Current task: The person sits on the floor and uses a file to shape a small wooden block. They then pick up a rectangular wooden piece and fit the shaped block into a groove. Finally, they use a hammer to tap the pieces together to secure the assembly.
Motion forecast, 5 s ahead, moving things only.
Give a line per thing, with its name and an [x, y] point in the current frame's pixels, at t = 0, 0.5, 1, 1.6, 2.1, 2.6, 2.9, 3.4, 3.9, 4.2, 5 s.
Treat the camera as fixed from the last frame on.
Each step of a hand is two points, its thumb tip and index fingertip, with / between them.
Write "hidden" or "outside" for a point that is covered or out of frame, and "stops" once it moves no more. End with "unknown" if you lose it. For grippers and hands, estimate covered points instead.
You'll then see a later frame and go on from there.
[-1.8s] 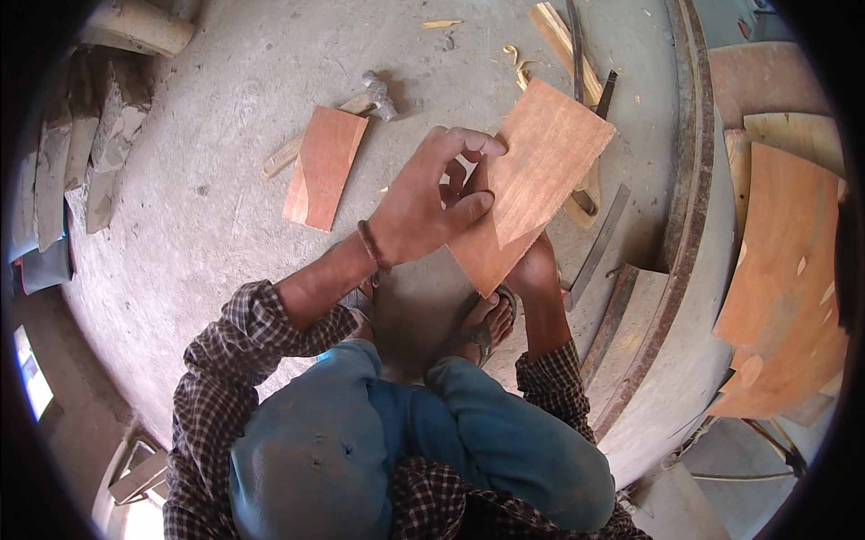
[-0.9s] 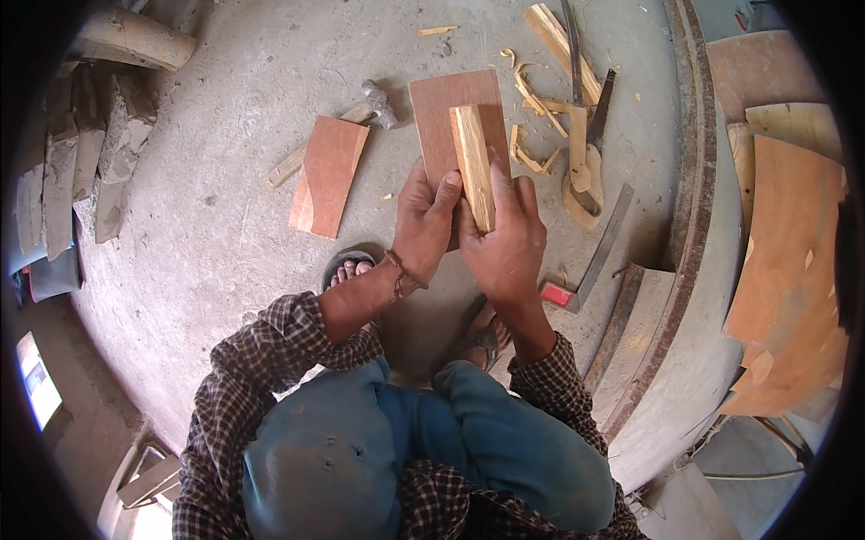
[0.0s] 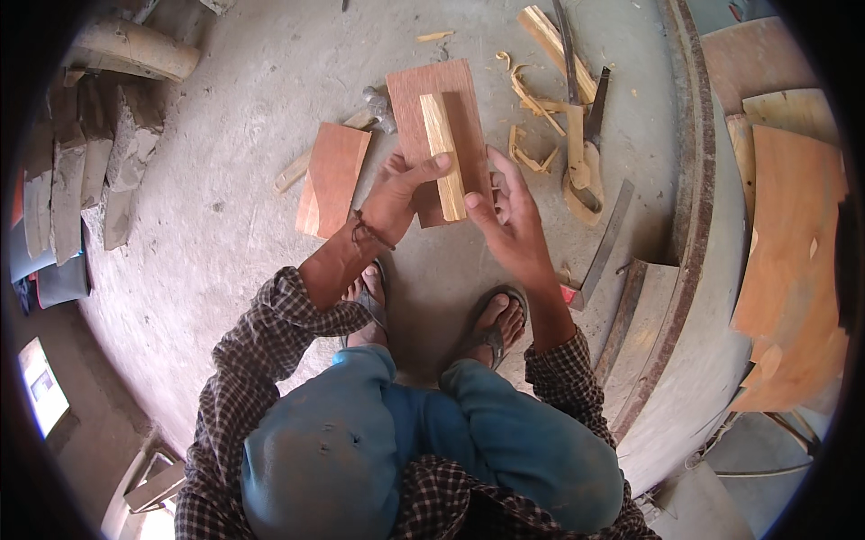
rectangular plywood board: [438, 140] [447, 127] [450, 118] [463, 111] [469, 98] [463, 97] [459, 97] [393, 118] hidden hidden hidden
small pale wooden block: [442, 157] [461, 142] [462, 132] [476, 121] [477, 116] [471, 117] [468, 117] [398, 134] hidden hidden hidden
left hand: [445, 155]/[447, 139] [444, 142]/[449, 130] [443, 133]/[449, 119] [453, 116]/[455, 100] [456, 112]/[465, 95] [463, 116]/[461, 92] [481, 128]/[461, 95] [410, 132]/[383, 111] unknown
right hand: [472, 191]/[491, 150] [462, 193]/[482, 150] [467, 183]/[484, 149] [473, 168]/[488, 141] [478, 156]/[493, 148] [473, 161]/[498, 159] [480, 163]/[501, 158] [431, 173]/[462, 134] unknown

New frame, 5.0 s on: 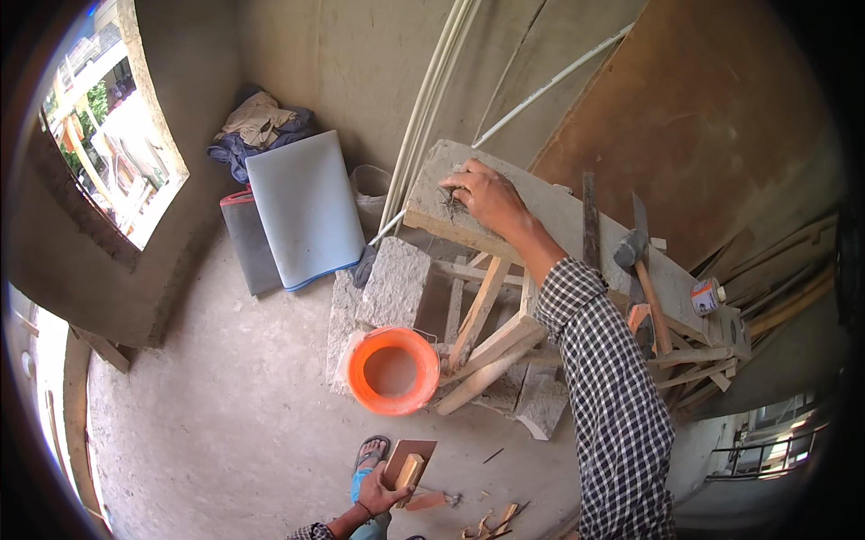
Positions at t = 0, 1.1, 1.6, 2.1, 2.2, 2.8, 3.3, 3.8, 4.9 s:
rectangular plywood board: [407, 468] [430, 474] [414, 465] [422, 487] [421, 485] [454, 472] [464, 464] stops
small pale wooden block: [408, 477] [432, 482] [415, 476] [418, 497] [418, 494] [452, 472] [462, 468] [460, 463] hidden
left hand: [414, 489]/[395, 470] [436, 493]/[420, 472] [419, 486]/[404, 463] [419, 499]/[410, 481] [425, 498]/[416, 482] [457, 476]/[455, 468] [463, 473]/[465, 460] [462, 468]/[461, 455] [454, 461]/[460, 458]
right hand: [461, 193]/[451, 182] [499, 191]/[502, 191] [484, 196]/[486, 189] unknown

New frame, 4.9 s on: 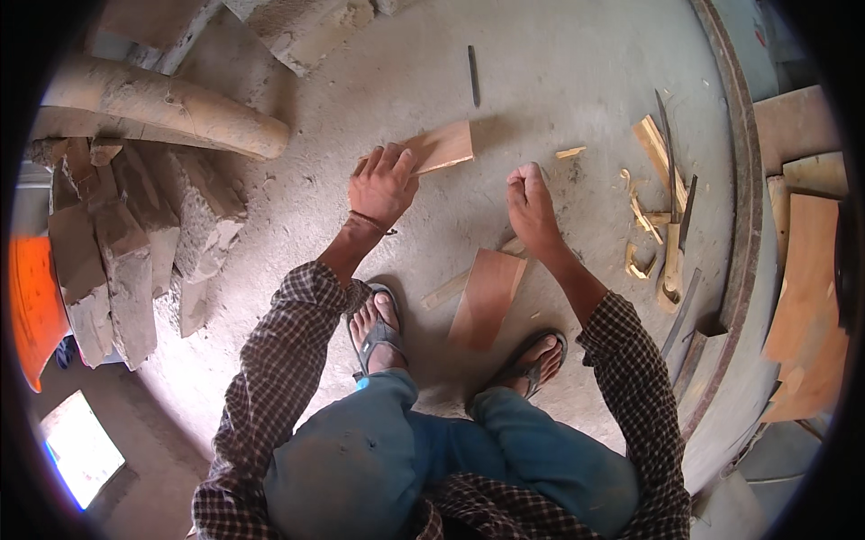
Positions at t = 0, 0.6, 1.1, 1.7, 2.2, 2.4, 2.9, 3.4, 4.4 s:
rectangular plywood board: [419, 153] [418, 169] [420, 173] [421, 182] stops
left hand: [414, 174]/[409, 155] [412, 185]/[417, 170] [414, 186]/[420, 173] [428, 197]/[423, 182] [442, 181]/[441, 175] [440, 183]/[441, 177] [444, 183]/[443, 175] [441, 176]/[440, 173] [436, 181]/[438, 178]
right hand: [509, 180]/[512, 178] [465, 160]/[482, 182] [450, 168]/[465, 180] [452, 181]/[466, 180] [483, 162]/[499, 160] [487, 162]/[492, 156] [460, 171]/[463, 169] [461, 180]/[463, 172] [493, 254]/[516, 267]

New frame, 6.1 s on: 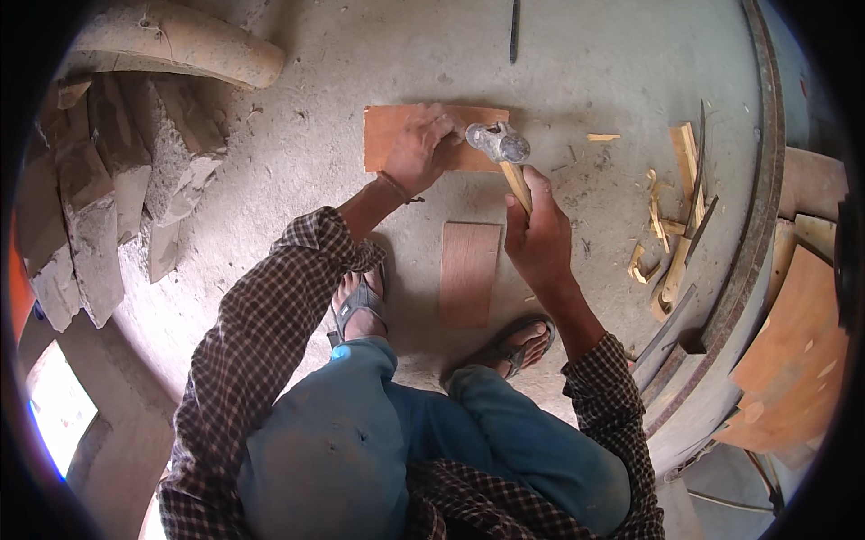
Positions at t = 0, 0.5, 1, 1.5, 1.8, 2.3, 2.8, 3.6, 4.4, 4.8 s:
hammer with wooden handle: [514, 175] [505, 174] [503, 167] [501, 165] [514, 177] [501, 158] [492, 157] stops
left hand: [454, 139]/[457, 134] [450, 138]/[458, 123] [450, 137]/[457, 125] [454, 136]/[456, 125] [450, 139]/[455, 125] [457, 142]/[457, 123] [472, 158]/[452, 102] stops
right hand: [513, 197]/[524, 165] [505, 192]/[510, 158] [508, 188]/[510, 159] [508, 186]/[513, 156] [510, 189]/[515, 157] [506, 185]/[511, 158] [507, 184]/[513, 154] [507, 181]/[514, 157] [501, 175]/[506, 146] [497, 174]/[504, 150]

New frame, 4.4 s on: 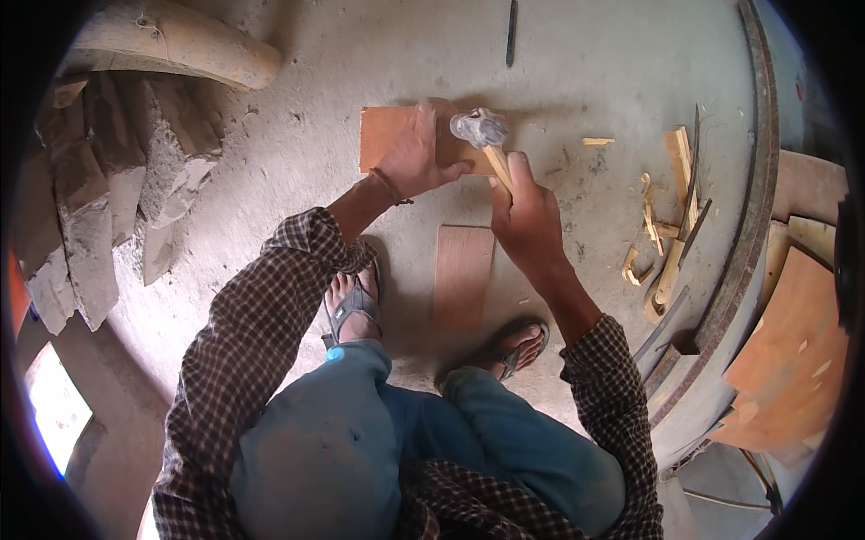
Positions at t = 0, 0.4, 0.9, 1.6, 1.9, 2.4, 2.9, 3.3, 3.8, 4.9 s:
rectangular plywood board: [432, 142] [434, 135] [430, 138] [441, 140] [436, 129] [450, 93] [407, 97] [418, 95] [444, 89] [487, 145]
small pale wooden block: hidden hidden hidden hidden hidden [467, 101] [445, 110] [439, 112] [456, 116] hidden
hammer with wooden handle: [497, 165] [494, 164] [506, 194] [526, 283] stops
left hand: [465, 169]/[450, 108] [466, 169]/[450, 108] [461, 159]/[458, 111] [421, 140]/[399, 100] [374, 129]/[375, 135] [424, 144]/[438, 147] [455, 169]/[473, 164] [426, 145]/[459, 145] [442, 141]/[450, 175] [446, 155]/[479, 133]
right hand: [497, 184]/[503, 155] [494, 183]/[502, 159] [503, 206]/[507, 198] [569, 158]/[579, 161] [560, 157]/[565, 154] [490, 150]/[490, 140] [452, 162]/[477, 141] [458, 166]/[489, 141] [454, 180]/[490, 157] [566, 147]/[570, 144]

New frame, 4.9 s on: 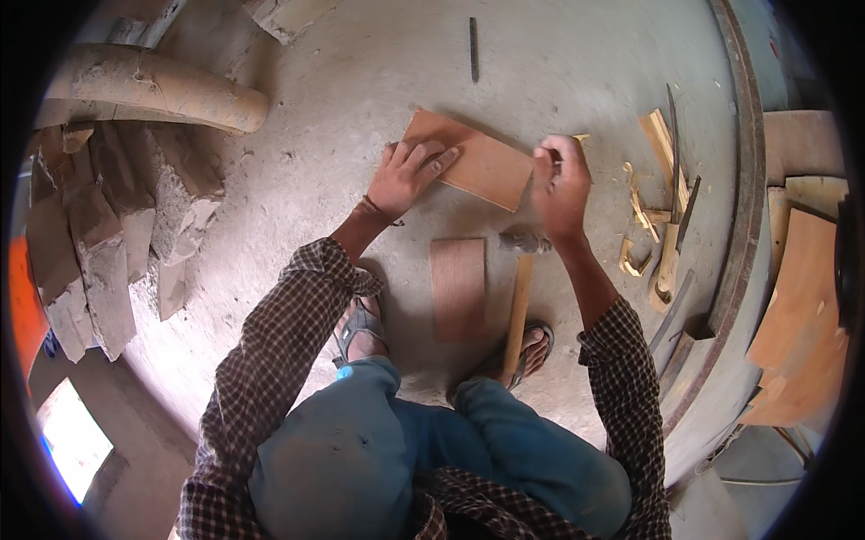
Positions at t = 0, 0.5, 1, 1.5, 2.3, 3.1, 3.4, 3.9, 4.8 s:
hammer with wooden handle: [522, 286] [522, 286] [522, 286] [522, 286] [522, 286] [522, 282] [543, 233] [464, 166] [480, 169]
left hand: [430, 175]/[457, 149] [424, 150]/[421, 141] [426, 139]/[421, 140] [430, 146]/[428, 139] [438, 151]/[438, 145] stops
right hand: [539, 149]/[542, 145] [456, 144]/[458, 134] [451, 134]/[450, 126] [454, 138]/[450, 131] [455, 156]/[449, 138] [516, 283]/[528, 278] [538, 246]/[546, 234] [482, 187]/[488, 159] [492, 192]/[497, 169]

